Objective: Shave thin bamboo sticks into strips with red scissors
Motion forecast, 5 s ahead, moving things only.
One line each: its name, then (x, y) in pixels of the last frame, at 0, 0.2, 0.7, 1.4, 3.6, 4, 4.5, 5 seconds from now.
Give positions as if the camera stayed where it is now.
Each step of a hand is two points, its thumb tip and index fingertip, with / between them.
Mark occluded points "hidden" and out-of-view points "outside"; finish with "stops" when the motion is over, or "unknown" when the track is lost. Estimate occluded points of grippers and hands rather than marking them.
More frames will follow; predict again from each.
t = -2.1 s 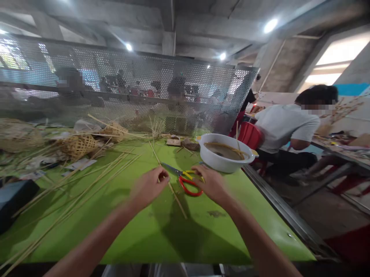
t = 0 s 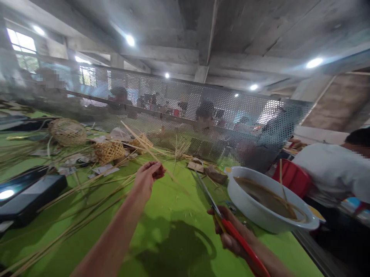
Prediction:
red and yellow handled scissors: (219, 217) (218, 222) (217, 225) (214, 229) (211, 228) (210, 227) stops
thin bamboo strip: (157, 161) (157, 159) (157, 162) (157, 162) (158, 162) (160, 163) (160, 165) (163, 166)
left hand: (162, 164)/(160, 165) (162, 164)/(161, 165) (162, 164)/(161, 166) (164, 165)/(162, 167) (164, 166)/(161, 168) (166, 168)/(164, 170) (167, 168)/(165, 171) (170, 170)/(167, 173)

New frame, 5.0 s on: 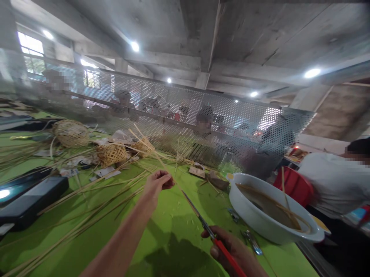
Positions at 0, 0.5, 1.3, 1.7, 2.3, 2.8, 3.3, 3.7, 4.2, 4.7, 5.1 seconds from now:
thin bamboo strip: (166, 171) (170, 172) (170, 173) (171, 175) (171, 176) (171, 176) (171, 175) (172, 176) (171, 176) (174, 179) (171, 177)
left hand: (174, 175)/(171, 178) (176, 177)/(174, 180) (176, 177)/(175, 182) (176, 178)/(174, 183) (177, 180)/(174, 183) (178, 181)/(174, 184) (179, 181)/(175, 185) (180, 181)/(176, 184) (183, 182)/(177, 185) (182, 183)/(178, 187) (177, 178)/(173, 183)

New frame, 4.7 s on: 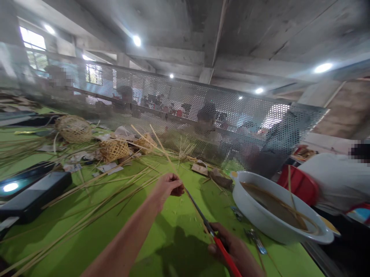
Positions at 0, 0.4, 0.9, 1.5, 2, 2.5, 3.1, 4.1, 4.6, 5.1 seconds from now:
thin bamboo strip: (177, 176) (174, 174) (178, 178) (180, 180) (178, 178) (179, 179) (182, 182) (184, 184) (181, 182) (180, 181)
left hand: (186, 181)/(181, 184) (181, 175)/(176, 180) (184, 179)/(180, 183) (188, 184)/(184, 187) (182, 178)/(179, 182) (184, 179)/(181, 184) (185, 180)/(182, 183) (189, 183)/(184, 186) (181, 174)/(179, 178) (181, 175)/(178, 180)

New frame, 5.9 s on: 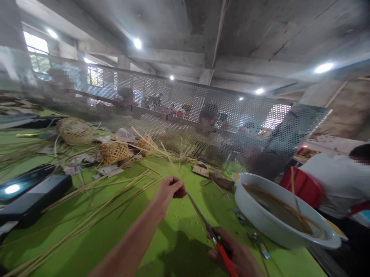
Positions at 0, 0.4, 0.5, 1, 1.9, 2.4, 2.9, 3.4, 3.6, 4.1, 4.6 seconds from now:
thin bamboo strip: (185, 189) (182, 189) (182, 188) (186, 191) (183, 190) (186, 193) (188, 195) (187, 196) (188, 196) (188, 198) (191, 201)

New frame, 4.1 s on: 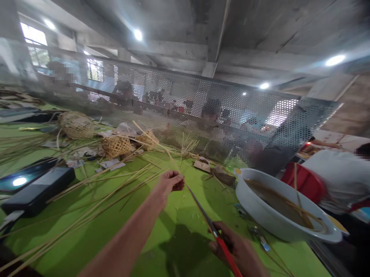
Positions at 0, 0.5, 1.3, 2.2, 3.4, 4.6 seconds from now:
thin bamboo strip: (190, 192) (192, 194) (193, 195) (195, 199) (198, 201) (199, 207)

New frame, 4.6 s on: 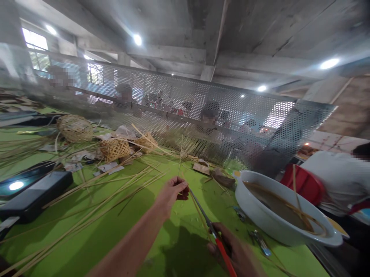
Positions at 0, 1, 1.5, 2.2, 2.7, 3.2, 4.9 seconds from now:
thin bamboo strip: (198, 211) (199, 212) (198, 214) (197, 219) (196, 223) (207, 221) (217, 239)
left hand: (190, 182)/(185, 186) (190, 182)/(187, 186) (185, 177)/(181, 181) (182, 175)/(180, 178) (184, 175)/(181, 179) (195, 185)/(193, 187) (212, 204)/(207, 209)
right hand: (208, 244)/(208, 233) (208, 243)/(208, 232) (211, 247)/(209, 235) (216, 257)/(211, 239) unknown

